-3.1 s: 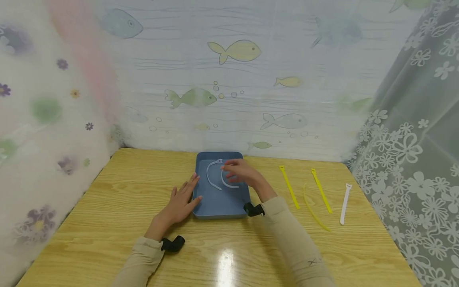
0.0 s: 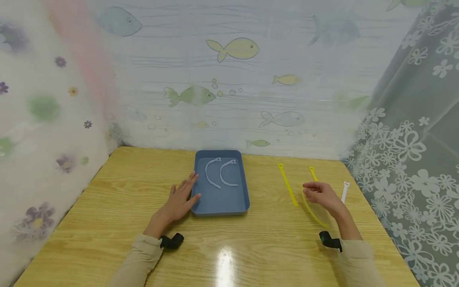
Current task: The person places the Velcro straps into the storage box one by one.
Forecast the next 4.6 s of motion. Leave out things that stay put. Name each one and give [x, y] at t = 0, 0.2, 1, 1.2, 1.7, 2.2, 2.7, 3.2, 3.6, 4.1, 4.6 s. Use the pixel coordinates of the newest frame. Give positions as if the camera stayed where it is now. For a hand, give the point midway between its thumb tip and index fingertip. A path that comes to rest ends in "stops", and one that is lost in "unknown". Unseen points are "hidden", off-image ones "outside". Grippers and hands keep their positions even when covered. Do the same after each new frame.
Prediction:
right hand: [301, 188] [302, 193] [304, 203] [306, 203] [308, 203] [310, 204] [311, 205] [311, 204] [312, 204] [314, 206] [310, 209]

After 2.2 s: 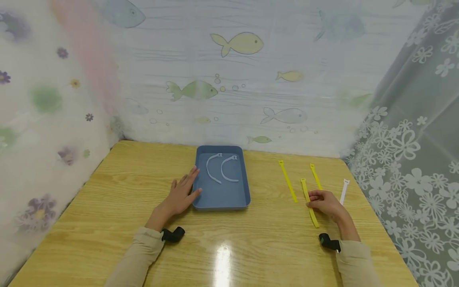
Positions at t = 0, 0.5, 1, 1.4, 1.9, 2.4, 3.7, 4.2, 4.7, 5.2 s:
curved yellow Velcro strap: [309, 204] [310, 204] [311, 205] [310, 205] [311, 207] [309, 210] [288, 212] [281, 214] [271, 217] [259, 219]
right hand: [306, 200] [307, 201] [307, 200] [307, 201] [309, 203] [306, 205] [286, 208] [278, 210] [267, 213] [256, 215]

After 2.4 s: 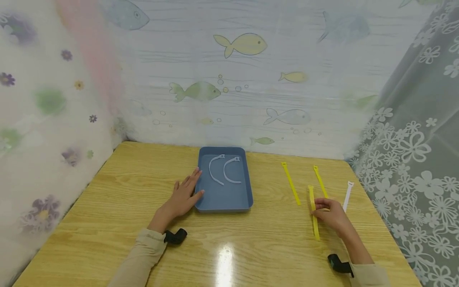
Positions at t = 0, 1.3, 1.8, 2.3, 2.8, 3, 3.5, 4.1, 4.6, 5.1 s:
curved yellow Velcro strap: [313, 212] [293, 215] [286, 217] [275, 219] [263, 221] [262, 220] [258, 220] [253, 209] [246, 197] [240, 188]
right hand: [310, 207] [290, 211] [282, 212] [271, 215] [259, 217] [257, 218] [253, 218] [249, 206] [243, 195] [236, 185]

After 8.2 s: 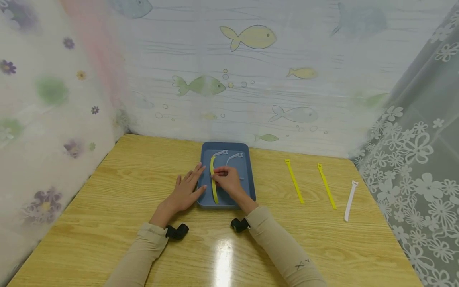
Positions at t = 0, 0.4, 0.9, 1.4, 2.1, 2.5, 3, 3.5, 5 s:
curved yellow Velcro strap: [213, 178] [211, 179] [208, 180] [208, 181] [208, 189] stops
right hand: [210, 174] [209, 175] [208, 176] [209, 174] [210, 172] [211, 173] [216, 169] [236, 163] [295, 176]

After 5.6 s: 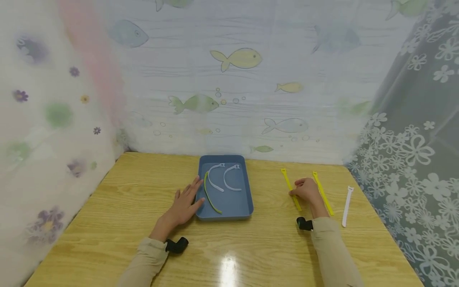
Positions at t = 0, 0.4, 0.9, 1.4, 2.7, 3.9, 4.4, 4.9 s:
straight yellow Velcro strap: [293, 192] [301, 201] [305, 204] [315, 209] stops
left hand: [202, 189] [207, 209] [211, 220] [223, 237] [224, 240] stops
right hand: [290, 189] [298, 199] [302, 203] [312, 207] [312, 210] stops

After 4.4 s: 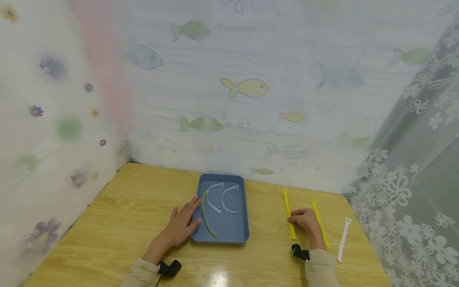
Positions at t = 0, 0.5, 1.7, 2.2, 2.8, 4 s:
straight yellow Velcro strap: [289, 215] [289, 215] [275, 214] [266, 215] [258, 213] [237, 204]
right hand: [287, 217] [287, 216] [272, 214] [263, 214] [255, 214] [234, 205]

